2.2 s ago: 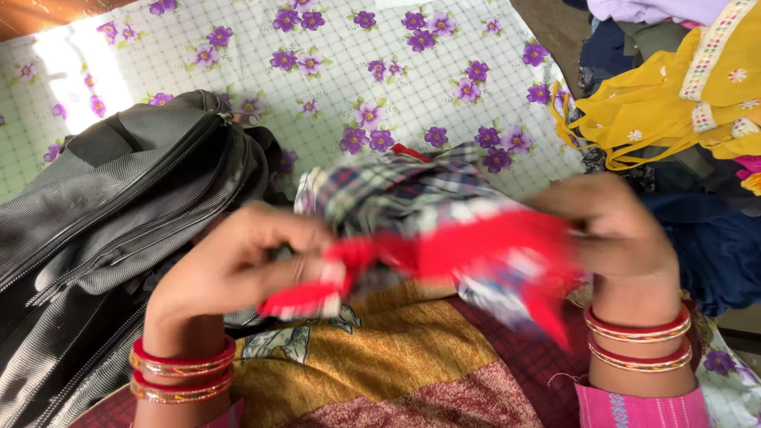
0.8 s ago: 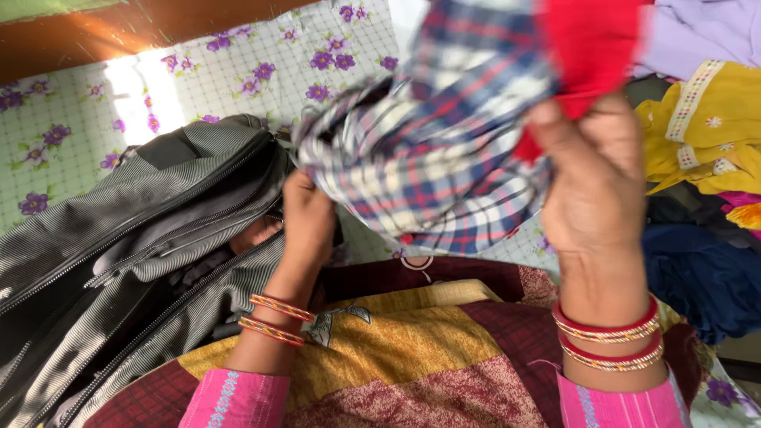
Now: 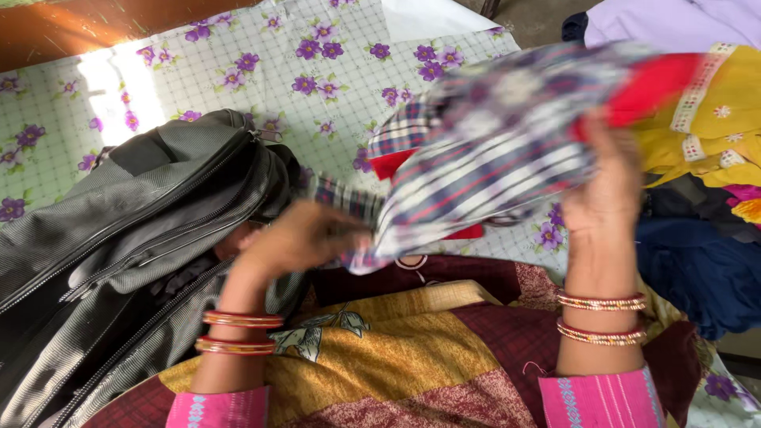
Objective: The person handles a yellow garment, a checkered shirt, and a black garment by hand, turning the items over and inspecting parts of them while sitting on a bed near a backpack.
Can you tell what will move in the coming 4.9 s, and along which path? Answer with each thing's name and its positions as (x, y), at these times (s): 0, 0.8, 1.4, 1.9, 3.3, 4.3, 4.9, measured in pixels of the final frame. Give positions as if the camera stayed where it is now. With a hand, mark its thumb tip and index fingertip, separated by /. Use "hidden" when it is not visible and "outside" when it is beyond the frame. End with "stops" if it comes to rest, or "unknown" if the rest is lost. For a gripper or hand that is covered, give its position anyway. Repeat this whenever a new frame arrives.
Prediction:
checkered shirt with red collar: (493, 149) (446, 174) (395, 215) (413, 199) (403, 213) (422, 203) (432, 194)
left hand: (358, 241)/(363, 228) (283, 204)/(290, 167) (343, 179)/(350, 169) (367, 185)/(349, 180) (371, 211)/(378, 207) (391, 224)/(389, 208) (387, 211)/(390, 199)
right hand: (610, 109)/(617, 92) (653, 135)/(651, 101) (419, 238)/(419, 171) (458, 153)/(450, 137) (432, 220)/(433, 187) (471, 169)/(471, 165) (407, 222)/(408, 197)

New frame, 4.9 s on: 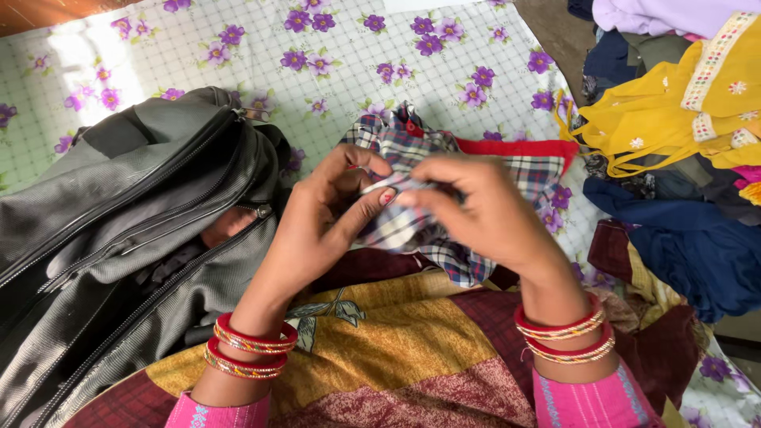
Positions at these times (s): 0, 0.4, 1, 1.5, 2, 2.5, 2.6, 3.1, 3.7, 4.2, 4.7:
checkered shirt with red collar: (434, 178) (459, 176) (476, 169) (423, 168) (422, 189) (500, 184) (517, 183) (470, 176) (471, 183) (490, 169) (405, 201)
left hand: (386, 197)/(389, 184) (363, 195)/(360, 188) (352, 194)/(357, 156) (363, 206)/(365, 177) (352, 200)/(360, 174) (406, 236)/(399, 214) (402, 227)/(388, 203) (361, 182)/(360, 179) (381, 211)/(375, 185) (367, 217)/(366, 184) (387, 223)/(380, 201)
right hand: (407, 208)/(408, 181) (588, 101)/(610, 73) (602, 115)/(596, 111) (392, 223)/(386, 178) (493, 192)/(473, 122) (622, 127)/(626, 119) (683, 96)/(690, 76) (587, 110)/(610, 71) (565, 132)/(592, 118) (715, 108)/(727, 75) (424, 238)/(419, 164)

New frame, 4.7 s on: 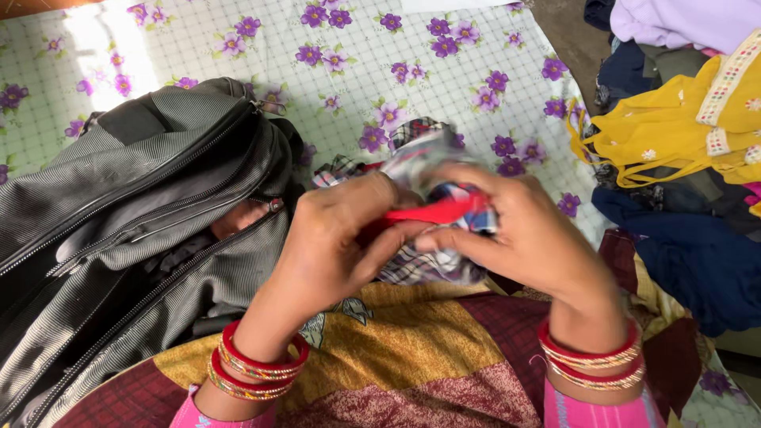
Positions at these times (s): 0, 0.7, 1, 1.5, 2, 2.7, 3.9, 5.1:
checkered shirt with red collar: (422, 202) (540, 186) (468, 195) (443, 183) (402, 167) (510, 180) (435, 212) (515, 183)
left hand: (403, 224)/(398, 201) (418, 244)/(415, 223) (342, 173)/(349, 169) (364, 228)/(373, 178) (381, 229)/(387, 189) (369, 178)/(362, 174) (417, 243)/(397, 185) (392, 218)/(383, 195)
right hand: (438, 240)/(438, 166) (682, 119)/(704, 112) (643, 103)/(699, 71) (532, 162)/(525, 132) (476, 202)/(444, 153) (648, 106)/(669, 103) (452, 201)/(443, 170) (614, 125)/(635, 102)

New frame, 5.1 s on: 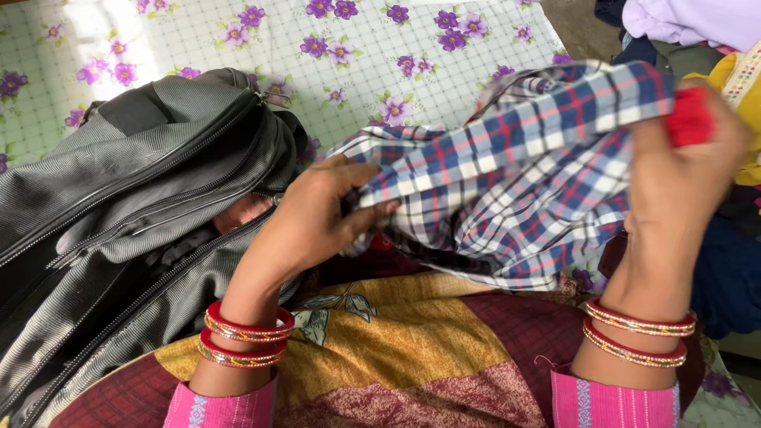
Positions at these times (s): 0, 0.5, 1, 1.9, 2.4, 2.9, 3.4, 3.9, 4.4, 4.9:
checkered shirt with red collar: (517, 178) (461, 213) (507, 191) (437, 169) (370, 169) (371, 156) (379, 181) (428, 196) (435, 189) (566, 166)
left hand: (392, 214)/(383, 191) (400, 243)/(393, 212) (381, 276)/(400, 211) (330, 137)/(279, 79) (358, 150)/(371, 142) (304, 111)/(272, 91) (353, 172)/(346, 152) (351, 172)/(326, 197) (415, 202)/(389, 119) (388, 201)/(372, 140)
right hand: (620, 120)/(641, 96) (483, 169)/(486, 164) (649, 90)/(648, 115) (622, 96)/(640, 50) (444, 210)/(458, 104) (470, 140)/(476, 131) (423, 215)/(421, 198) (535, 117)/(538, 134) (457, 173)/(444, 163) (628, 127)/(630, 103)

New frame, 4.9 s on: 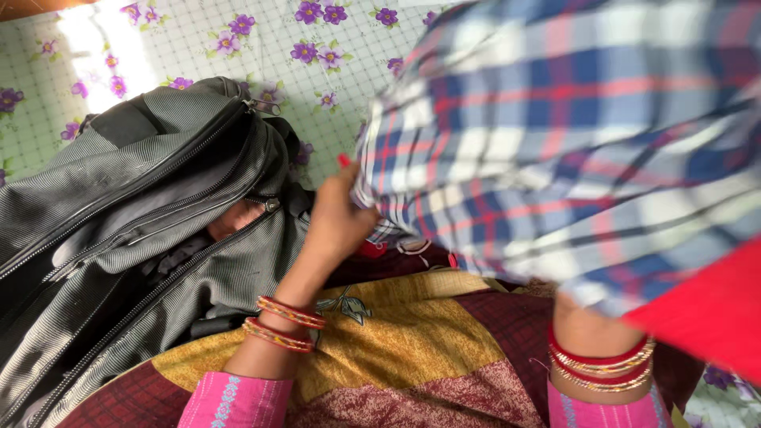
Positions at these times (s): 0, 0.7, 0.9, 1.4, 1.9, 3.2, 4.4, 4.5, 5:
checkered shirt with red collar: (559, 166) (575, 172) (506, 134) (379, 133) (382, 165) hidden hidden hidden hidden
black garment: hidden hidden hidden hidden hidden hidden (175, 250) (151, 267) (467, 183)
gray backpack: (143, 229) (143, 229) (143, 229) (143, 229) (143, 229) (143, 229) (66, 310) (77, 299) (139, 248)
left hand: (385, 203)/(367, 143) (402, 233)/(404, 177) (328, 166)/(327, 123) (337, 156)/(314, 117) (362, 174)/(339, 109) (222, 295)/(206, 273) (86, 192)/(78, 181) (93, 189)/(88, 176) (363, 226)/(329, 156)
right hand: (618, 127)/(620, 103) (487, 182)/(480, 164) (557, 136)/(559, 116) (495, 195)/(509, 126) (389, 217)/(392, 161) (549, 133)/(547, 127) (186, 260)/(201, 251) (194, 249)/(210, 241) (513, 152)/(499, 155)

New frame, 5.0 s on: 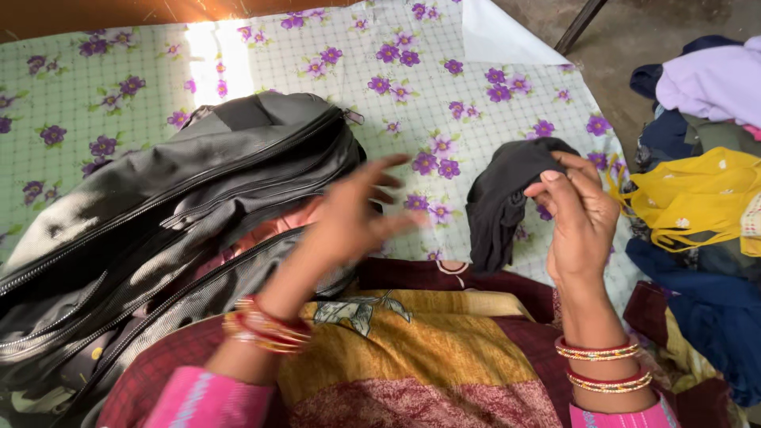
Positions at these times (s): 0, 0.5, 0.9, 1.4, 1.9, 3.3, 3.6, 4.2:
black garment: (505, 196) (431, 205) (455, 204) (471, 216) (441, 195) (450, 201) (441, 204) (424, 213)
left hand: (413, 219)/(392, 158) (421, 220)/(425, 184) (399, 187)/(388, 161) (389, 208)/(392, 196) (412, 192)/(403, 140) (434, 237)/(439, 217) (453, 266)/(448, 233) (407, 222)/(418, 180)
right hand: (550, 174)/(536, 176) (450, 212)/(459, 187) (530, 164)/(529, 157) (574, 168)/(580, 157) (438, 216)/(440, 201) (483, 187)/(481, 180) (482, 187)/(486, 177) (442, 219)/(446, 173)

